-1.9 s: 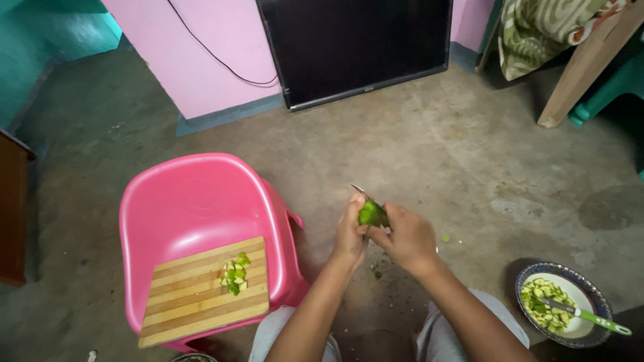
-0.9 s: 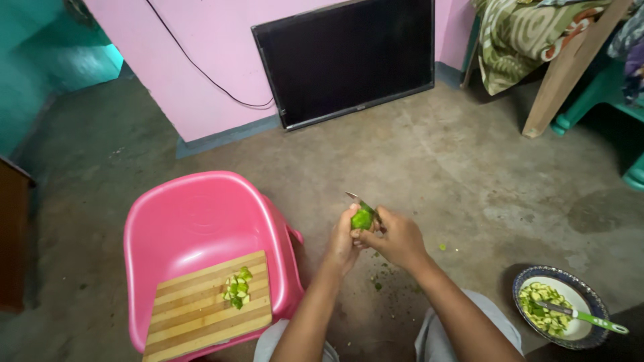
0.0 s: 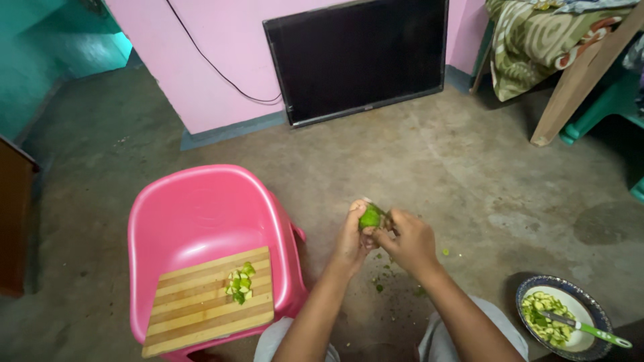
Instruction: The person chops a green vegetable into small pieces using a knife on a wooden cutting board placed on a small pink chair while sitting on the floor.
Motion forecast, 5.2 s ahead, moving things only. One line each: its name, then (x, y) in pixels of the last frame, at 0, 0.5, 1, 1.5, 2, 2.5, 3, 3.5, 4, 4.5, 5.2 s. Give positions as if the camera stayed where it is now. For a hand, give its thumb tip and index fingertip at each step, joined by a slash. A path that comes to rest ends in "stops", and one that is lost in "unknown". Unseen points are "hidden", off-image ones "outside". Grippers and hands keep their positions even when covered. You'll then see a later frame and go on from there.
pink-handled knife: (388, 219) (383, 226) (385, 221) (379, 228) (380, 222) (372, 234) (388, 220) (382, 226) (376, 232) (372, 235) (380, 238)
left hand: (361, 205)/(370, 210) (358, 210)/(367, 216) (359, 210)/(371, 215) (357, 212)/(364, 217) (354, 214)/(361, 218) (345, 211)/(359, 216) (355, 210)/(373, 216) (359, 214)/(367, 215) (353, 217)/(359, 220) (347, 215)/(355, 216) (355, 216)/(361, 216)
right hand: (367, 230)/(390, 229) (360, 239)/(383, 235) (359, 240)/(391, 234) (360, 236)/(384, 234) (357, 236)/(382, 235) (361, 235)/(377, 238) (360, 241)/(389, 232) (359, 239)/(386, 236) (362, 231)/(378, 236) (357, 236)/(375, 238) (358, 243)/(381, 240)

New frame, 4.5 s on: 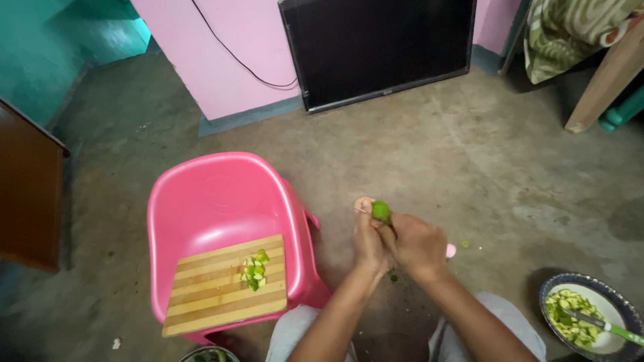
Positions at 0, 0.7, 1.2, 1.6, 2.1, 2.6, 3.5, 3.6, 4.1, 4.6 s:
pink-handled knife: (389, 224) (398, 228) (412, 216) (411, 208) (392, 242) (337, 225) (255, 197) (256, 198) (243, 203) (253, 201)
green vegetable piece: (380, 210) (384, 216) (373, 213) (400, 250) (387, 278) (339, 263) (254, 230) (241, 230) (218, 226) (250, 222)
small pink plastic chair: (225, 233) (225, 233) (225, 233) (225, 233) (225, 233) (225, 233) (238, 219) (247, 218) stops
striped wooden cutting board: (226, 284) (226, 284) (226, 284) (226, 284) (226, 284) (226, 284) (249, 272) (262, 268) (271, 268) (271, 268)
left hand: (364, 203)/(372, 204) (372, 204)/(379, 204) (363, 200)/(375, 206) (392, 229)/(400, 234) (385, 259)/(391, 261) (332, 245)/(337, 247) (242, 216)/(252, 217) (232, 215)/(243, 217) (207, 206)/(223, 214) (239, 204)/(251, 210)
right hand: (374, 225)/(393, 228) (374, 232)/(399, 230) (401, 226)/(404, 223) (407, 211)/(399, 218) (427, 198)/(425, 217) (417, 244)/(414, 237) (345, 220)/(344, 227) (354, 214)/(346, 225) (397, 223)/(407, 212) (304, 200)/(302, 201)

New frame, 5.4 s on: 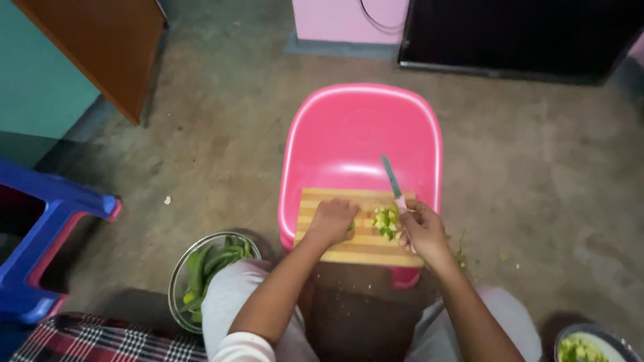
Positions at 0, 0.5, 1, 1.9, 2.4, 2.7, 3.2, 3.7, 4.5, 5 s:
pink-handled knife: (399, 197) (476, 227) (378, 249) (359, 237) (364, 236) (378, 222) (500, 241) (390, 243) (364, 239) (359, 237)
green vegetable piece: (348, 226) (334, 226) (337, 230) (338, 215) (335, 214) (341, 217) (354, 224) (354, 224) (339, 213) (335, 206)
left hand: (351, 232)/(351, 214) (346, 238)/(341, 212) (349, 236)/(345, 220) (347, 228)/(341, 215) (345, 227)/(342, 215) (377, 231)/(374, 223) (448, 263)/(460, 245) (346, 226)/(345, 216) stops
right hand: (403, 212)/(402, 204) (452, 245)/(463, 232) (386, 263)/(395, 245) (364, 255)/(365, 240) (370, 253)/(373, 239) (383, 247)/(391, 231) (492, 263)/(512, 253) (399, 262)/(403, 246) (369, 259)/(368, 243) (362, 258)/(361, 240)

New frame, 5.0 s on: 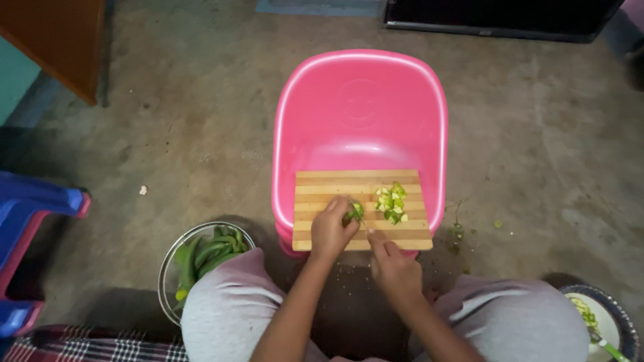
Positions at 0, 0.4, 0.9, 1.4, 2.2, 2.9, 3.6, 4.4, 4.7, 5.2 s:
pink-handled knife: (368, 229) (360, 225) (370, 222) (373, 228) (379, 232) (372, 227) (392, 249) (415, 243) (391, 247) (386, 247)
green vegetable piece: (354, 212) (360, 208) (360, 206) (362, 206) (360, 210) (358, 209) (353, 210) (367, 223) stops
left hand: (355, 220)/(350, 209) (350, 217)/(345, 213) (364, 220)/(357, 202) (363, 220)/(359, 205) (362, 219)/(360, 201) (356, 217)/(348, 207) (352, 213)/(348, 206) (366, 229)/(364, 218) stops
right hand: (374, 252)/(371, 233) (370, 248)/(364, 229) (376, 240)/(378, 222) (378, 253)/(378, 233) (389, 259)/(380, 229) (383, 253)/(372, 225) (402, 283)/(397, 257) (423, 263)/(426, 243) (403, 267)/(404, 246) (396, 272)/(392, 250)

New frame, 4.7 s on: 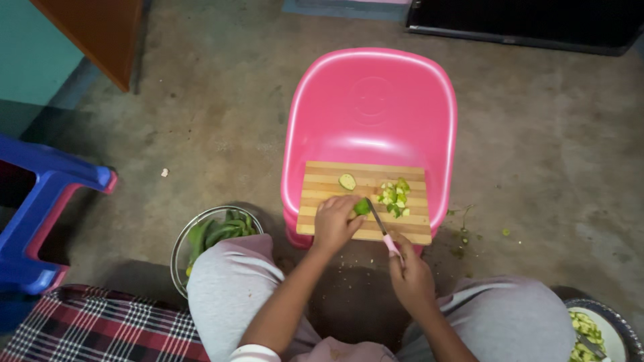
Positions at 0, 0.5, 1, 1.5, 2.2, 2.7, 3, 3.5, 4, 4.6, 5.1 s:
pink-handled knife: (385, 233) (380, 233) (373, 223) (365, 221) (380, 241) (399, 245) (398, 245) (378, 238) (353, 230) (345, 216) (350, 223)
green vegetable half: (347, 182) (347, 182) (347, 182) (347, 182) (347, 182) (348, 190) (357, 200) (341, 202) (330, 206) (330, 198) (331, 200)
left hand: (362, 217)/(358, 200) (363, 216)/(359, 202) (362, 217)/(356, 204) (360, 216)/(351, 203) (342, 207)/(342, 195) (348, 186)/(348, 169) (344, 193)/(351, 186) (333, 202)/(332, 189) (339, 212)/(335, 201) (337, 211)/(331, 198) (334, 209)/(329, 199)
right hand: (395, 252)/(397, 233) (388, 257)/(385, 236) (378, 247)/(375, 226) (372, 244)/(370, 226) (385, 269)/(382, 246) (407, 270)/(410, 250) (404, 268)/(405, 247) (384, 259)/(385, 239) (359, 248)/(357, 226) (353, 235)/(347, 215) (362, 252)/(357, 228)

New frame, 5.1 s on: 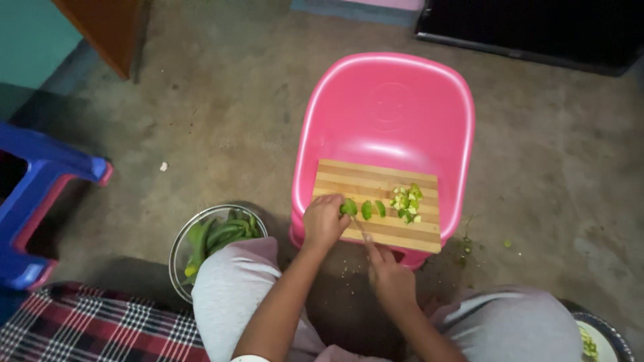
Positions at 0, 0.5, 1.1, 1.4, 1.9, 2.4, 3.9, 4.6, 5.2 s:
pink-handled knife: (362, 231) (428, 249) (442, 243) (441, 246) (426, 252) (405, 250) (387, 241) stops
green vegetable piece: (380, 208) (380, 208) (380, 208) (380, 208) (375, 221) (375, 214) (377, 218) stops
green vegetable half: (348, 207) (357, 215) (347, 185) stops
left hand: (347, 216)/(342, 206) (352, 219)/(358, 201) (377, 225)/(382, 215) (357, 194)/(363, 187) (363, 240)/(378, 222) (369, 220)/(370, 218) stops
right hand: (374, 262)/(369, 237) (433, 275)/(437, 252) (445, 268)/(451, 247) (445, 270)/(451, 250) (431, 274)/(435, 254) (408, 275)/(411, 250) (390, 263)/(390, 241) (387, 259)/(386, 235) (387, 264)/(387, 234)

